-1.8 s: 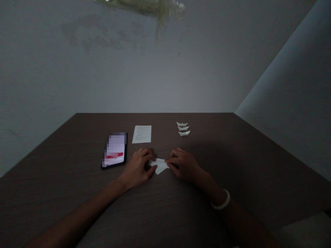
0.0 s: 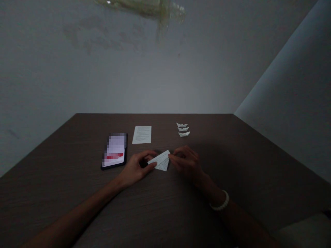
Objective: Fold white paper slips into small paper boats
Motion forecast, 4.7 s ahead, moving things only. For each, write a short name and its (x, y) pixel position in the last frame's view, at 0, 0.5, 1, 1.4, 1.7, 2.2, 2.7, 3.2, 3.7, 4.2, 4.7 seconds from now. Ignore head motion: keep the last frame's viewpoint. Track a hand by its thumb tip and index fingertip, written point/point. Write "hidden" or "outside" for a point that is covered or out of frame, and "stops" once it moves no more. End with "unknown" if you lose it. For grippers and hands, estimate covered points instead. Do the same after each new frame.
left hand: (156, 164)/(158, 156) (154, 161)/(155, 157) (155, 164)/(156, 163) (156, 165)/(158, 165) (156, 167)/(158, 167) (154, 164)/(156, 165) (154, 165)/(157, 165) (151, 164)/(155, 165) (154, 165)/(156, 165) (148, 160)/(150, 163) (152, 164)/(155, 163)
right hand: (172, 159)/(168, 158) (169, 161)/(168, 150) (166, 162)/(166, 162) (163, 165)/(163, 165) (163, 166)/(161, 166) (170, 161)/(168, 161) (164, 165)/(162, 166) (165, 165)/(162, 167) (165, 165)/(162, 168) (170, 160)/(168, 162) (169, 161)/(165, 162)

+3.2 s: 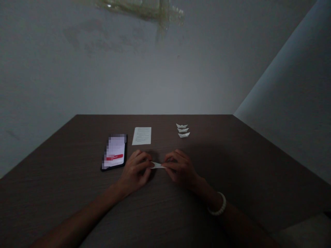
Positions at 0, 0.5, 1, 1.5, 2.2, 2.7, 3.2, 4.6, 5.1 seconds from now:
left hand: (151, 165)/(155, 167) (154, 166)/(156, 166) (148, 161)/(149, 164) (152, 165)/(155, 164) (156, 168)/(156, 169) (158, 173)/(159, 175) (157, 170)/(157, 173) (158, 169)/(160, 171) (159, 169)/(161, 171)
right hand: (165, 167)/(162, 168) (165, 166)/(162, 169) (170, 161)/(167, 163) (169, 163)/(165, 163) (168, 167)/(167, 167) (167, 169)/(168, 169) stops

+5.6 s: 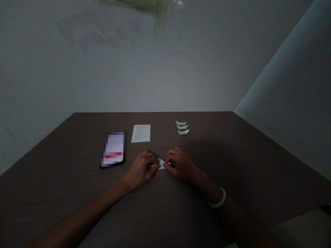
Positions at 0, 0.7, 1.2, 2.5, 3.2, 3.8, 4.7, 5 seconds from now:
left hand: (160, 166)/(159, 166) (158, 169)/(165, 169) (157, 169)/(162, 171) (158, 173)/(161, 170) (153, 164)/(157, 165) (153, 162)/(157, 165) (155, 162)/(155, 161) (151, 158)/(153, 160)
right hand: (164, 165)/(167, 165) (166, 159)/(167, 157) (165, 161)/(165, 162) (171, 157)/(168, 157) (167, 171)/(160, 171) (168, 172)/(164, 174) (166, 173)/(163, 173) (166, 173)/(163, 173)

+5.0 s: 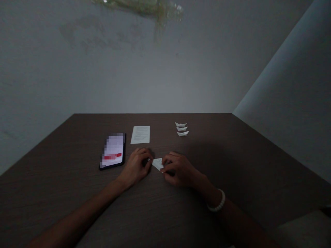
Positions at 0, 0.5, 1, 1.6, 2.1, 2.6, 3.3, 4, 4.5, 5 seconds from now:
left hand: (151, 160)/(153, 162) (146, 158)/(152, 158) (153, 163)/(154, 161) (151, 163)/(153, 165) (151, 164)/(154, 164) (152, 163)/(154, 164) (154, 167)/(157, 167) (155, 165)/(157, 169) (155, 164)/(157, 167) (149, 162)/(157, 164)
right hand: (165, 174)/(162, 174) (165, 174)/(162, 174) (165, 169)/(163, 163) (166, 164)/(165, 164) (166, 162)/(164, 162) (166, 162)/(165, 162) (168, 161)/(164, 164) (163, 170)/(161, 171) (164, 169)/(158, 170) (164, 169)/(154, 167)

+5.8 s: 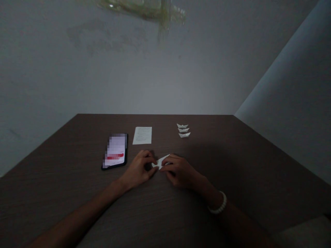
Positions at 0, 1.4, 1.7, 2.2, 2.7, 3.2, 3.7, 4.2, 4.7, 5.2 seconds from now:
left hand: (156, 168)/(158, 166) (155, 169)/(160, 168) (154, 167)/(157, 166) (159, 175)/(163, 170) (157, 173)/(163, 174) (157, 175)/(163, 174) (158, 178)/(169, 172) (158, 178)/(168, 169) stops
right hand: (166, 173)/(159, 174) (167, 162)/(166, 162) (170, 172)/(164, 167) (168, 169)/(166, 169) (169, 169)/(167, 169) (169, 167)/(168, 168) (168, 166)/(168, 167) (169, 164)/(169, 163) (171, 162)/(169, 163) (168, 164)/(168, 164)

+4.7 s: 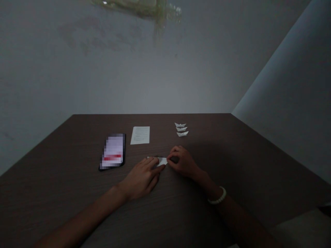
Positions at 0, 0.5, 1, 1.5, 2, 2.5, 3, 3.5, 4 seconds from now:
left hand: (158, 175)/(167, 167) (158, 174)/(165, 167) (151, 164)/(158, 161) (150, 162)/(155, 154) (152, 163)/(157, 165) (154, 165)/(156, 161) (154, 165)/(155, 163) (155, 163)/(157, 164) (151, 163)/(156, 162)
right hand: (169, 160)/(167, 160) (167, 162)/(167, 162) (168, 161)/(167, 160) (167, 161)/(163, 154) (165, 163)/(163, 163) (164, 164)/(163, 163) (164, 163)/(164, 162) (162, 163)/(160, 163) (169, 157)/(167, 158)

